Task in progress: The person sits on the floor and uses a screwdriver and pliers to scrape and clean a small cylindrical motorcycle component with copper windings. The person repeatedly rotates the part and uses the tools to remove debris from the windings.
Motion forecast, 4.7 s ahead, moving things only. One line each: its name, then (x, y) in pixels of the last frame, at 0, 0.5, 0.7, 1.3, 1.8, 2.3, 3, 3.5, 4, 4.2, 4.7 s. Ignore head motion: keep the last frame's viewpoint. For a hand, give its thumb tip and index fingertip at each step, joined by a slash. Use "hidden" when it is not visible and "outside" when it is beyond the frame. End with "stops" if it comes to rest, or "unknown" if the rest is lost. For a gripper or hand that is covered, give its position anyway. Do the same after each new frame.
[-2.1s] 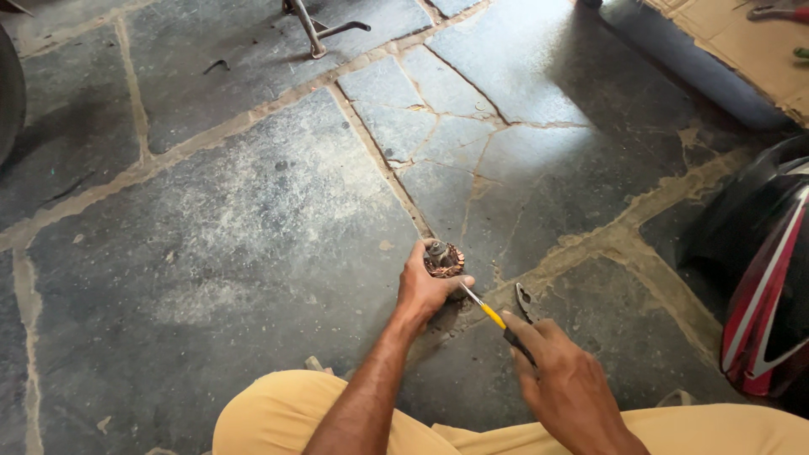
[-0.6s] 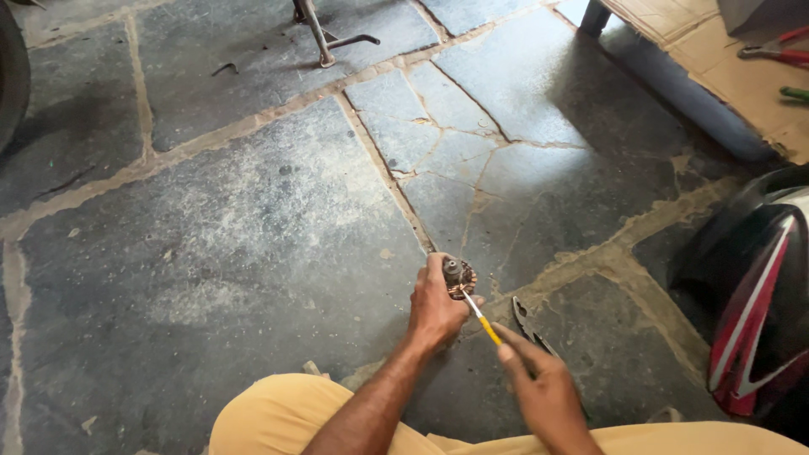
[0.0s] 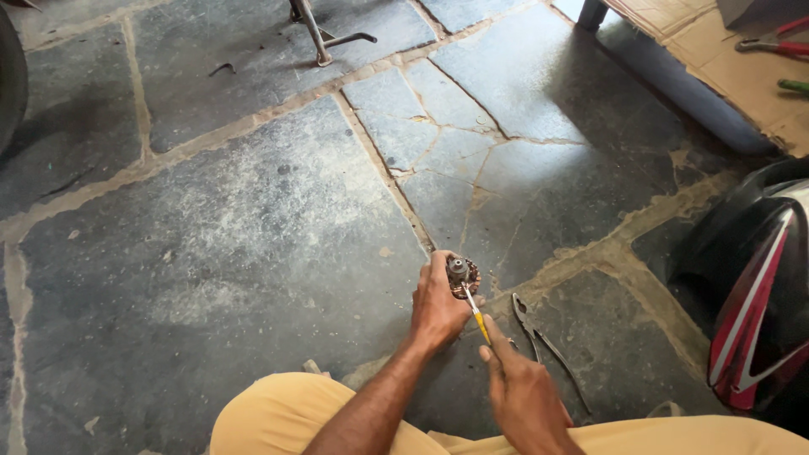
cylindrical armature with copper windings: (461, 277) (478, 287) (467, 279) (476, 285) (484, 288) (416, 261) (404, 261) (411, 277) (431, 278) (461, 336) (422, 282)
yellow and black screwdriver: (485, 331) (518, 332) (507, 329) (512, 340) (494, 357) stops
steel pliers with one red grip: (536, 341) (536, 341) (536, 341) (536, 341) (536, 341) (521, 354) (458, 308) (471, 332) (506, 321) (672, 286) (537, 296)
left hand: (481, 299)/(455, 260) (483, 305)/(474, 269) (479, 298)/(463, 264) (493, 308)/(468, 264) (493, 306)/(477, 271) (448, 297)/(428, 232) (421, 271)/(399, 237) (409, 293)/(411, 251) (433, 294)/(431, 259) (464, 338)/(466, 311) (449, 302)/(425, 269)
right hand: (487, 354)/(486, 313) (518, 341)/(510, 319) (503, 338)/(500, 312) (521, 338)/(534, 328) (568, 288)/(558, 300) (525, 349)/(542, 317) (471, 357)/(467, 320) (450, 372)/(445, 334) (515, 353)/(508, 316) (600, 276)/(593, 285) (501, 324)/(505, 294)

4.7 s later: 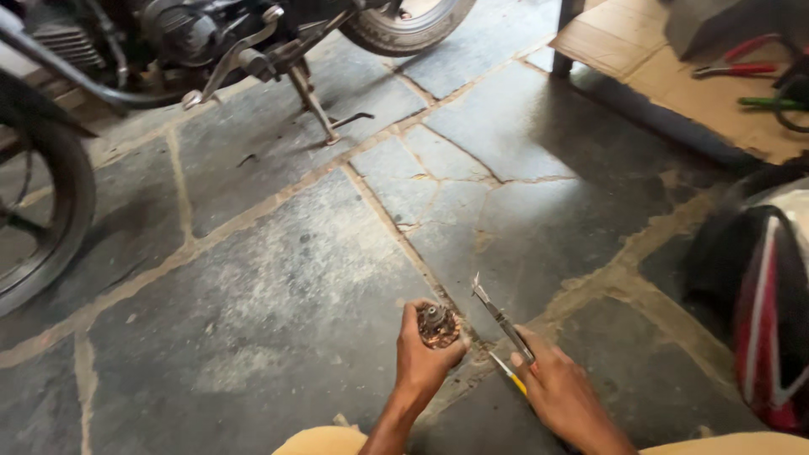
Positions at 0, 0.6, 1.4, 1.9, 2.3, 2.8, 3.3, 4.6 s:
steel pliers with one red grip: (504, 322) (463, 346) (472, 347) (468, 350) (492, 332) (470, 345) (474, 346) (456, 369)
left hand: (466, 341)/(439, 312) (446, 322)/(426, 298) (455, 331)/(433, 297) (454, 327)/(431, 296) (454, 322)/(423, 296) (457, 327)/(431, 298) (456, 324)/(424, 298) (485, 328)/(434, 307)
right hand: (520, 357)/(520, 327) (537, 368)/(509, 316) (538, 373)/(502, 316) (539, 369)/(504, 314) (520, 354)/(538, 334) (503, 369)/(517, 335) (506, 373)/(520, 347) (500, 385)/(489, 415)

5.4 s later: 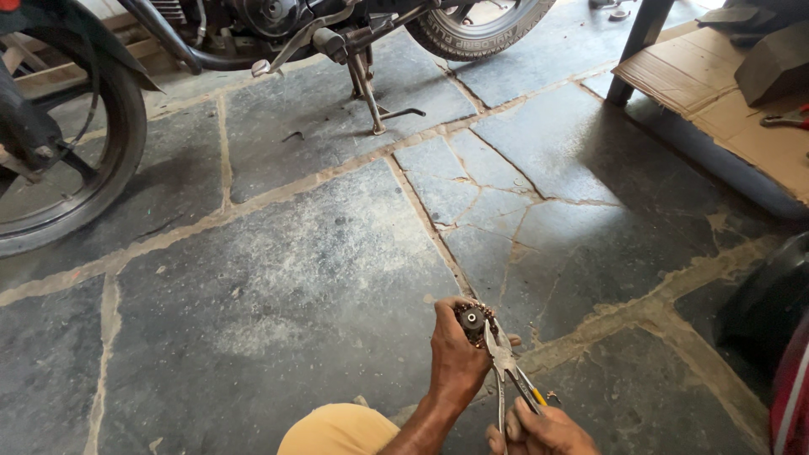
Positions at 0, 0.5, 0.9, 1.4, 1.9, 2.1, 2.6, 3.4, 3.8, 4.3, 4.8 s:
cylindrical armature with copper windings: (474, 324) (467, 316) (474, 322) (474, 320) (474, 321) (477, 323) (478, 324) (475, 331) (466, 327) (468, 332) (484, 344)
steel pliers with one red grip: (507, 369) (549, 346) (531, 354) (530, 360) (526, 358) (528, 361) (536, 363) (525, 365) (523, 359) (524, 363) (559, 354)
left hand: (520, 336)/(468, 307) (506, 332)/(466, 304) (509, 336)/(474, 308) (489, 332)/(468, 305) (483, 330)/(465, 306) (485, 334)/(469, 307) (490, 348)/(475, 310) (486, 350)/(469, 320) (495, 349)/(473, 318) (494, 351)/(472, 322) (495, 362)/(482, 326)
right hand: (522, 400)/(519, 427) (542, 388)/(544, 365) (550, 396)/(547, 354) (554, 403)/(547, 362) (562, 402)/(570, 366) (568, 401)/(564, 356) (576, 402)/(563, 356) (563, 399)/(567, 369) (559, 393)/(572, 363) (559, 398)/(573, 370) (593, 391)/(604, 364)

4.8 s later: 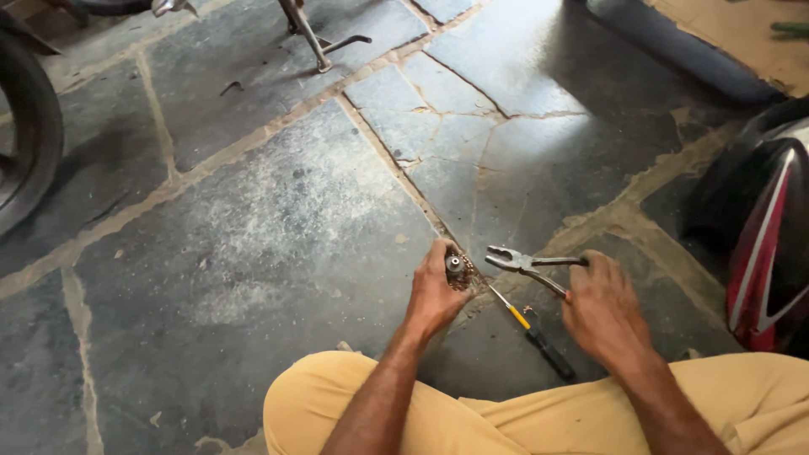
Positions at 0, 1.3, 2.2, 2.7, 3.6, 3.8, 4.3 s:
cylindrical armature with copper windings: (458, 269) (456, 261) (441, 257) (442, 257) (448, 258) (447, 258) (456, 263)
steel pliers with one red grip: (531, 267) (510, 276) (501, 287) (466, 297) (466, 297) (466, 297) (478, 298)
left hand: (470, 284)/(454, 252) (475, 280)/(451, 243) (469, 273)/(433, 236) (452, 265)/(436, 239) (450, 265)/(445, 240) (447, 268)/(444, 239) (459, 278)/(455, 246)
right hand: (564, 295)/(572, 269) (550, 299)/(557, 259) (500, 315)/(509, 328) (496, 311)/(466, 332) (498, 312)/(470, 335) (494, 310)/(475, 332) (487, 308)/(490, 334)

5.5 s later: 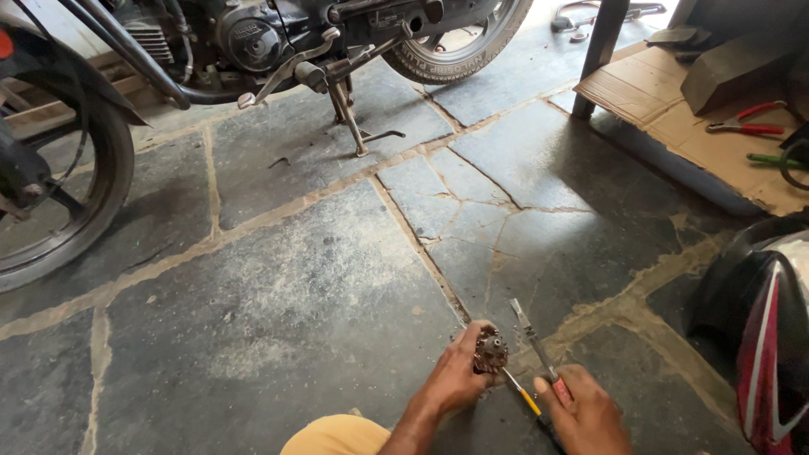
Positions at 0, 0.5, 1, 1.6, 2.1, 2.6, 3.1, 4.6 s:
cylindrical armature with copper windings: (489, 351) (474, 338) (464, 336) (480, 347) (490, 351) (492, 353) (503, 363) (502, 352)
yellow and black screwdriver: (532, 406) (532, 406) (537, 393) (538, 315) (531, 327) (523, 324) (504, 312) hidden
steel pliers with one red grip: (538, 350) (556, 359) (551, 352) stops
left hand: (498, 381)/(489, 330) (501, 368)/(472, 323) (499, 361)/(464, 324) (505, 367)/(470, 329) (511, 375)/(487, 330) (514, 376)/(491, 330) (506, 379)/(503, 334) (507, 370)/(494, 333)
right hand: (541, 382)/(555, 382) (553, 398)/(571, 394) (536, 444)/(542, 402) (554, 404)/(567, 375) (549, 445)/(536, 398) (548, 445)/(531, 398) (550, 424)/(539, 405) (521, 396)/(523, 399)

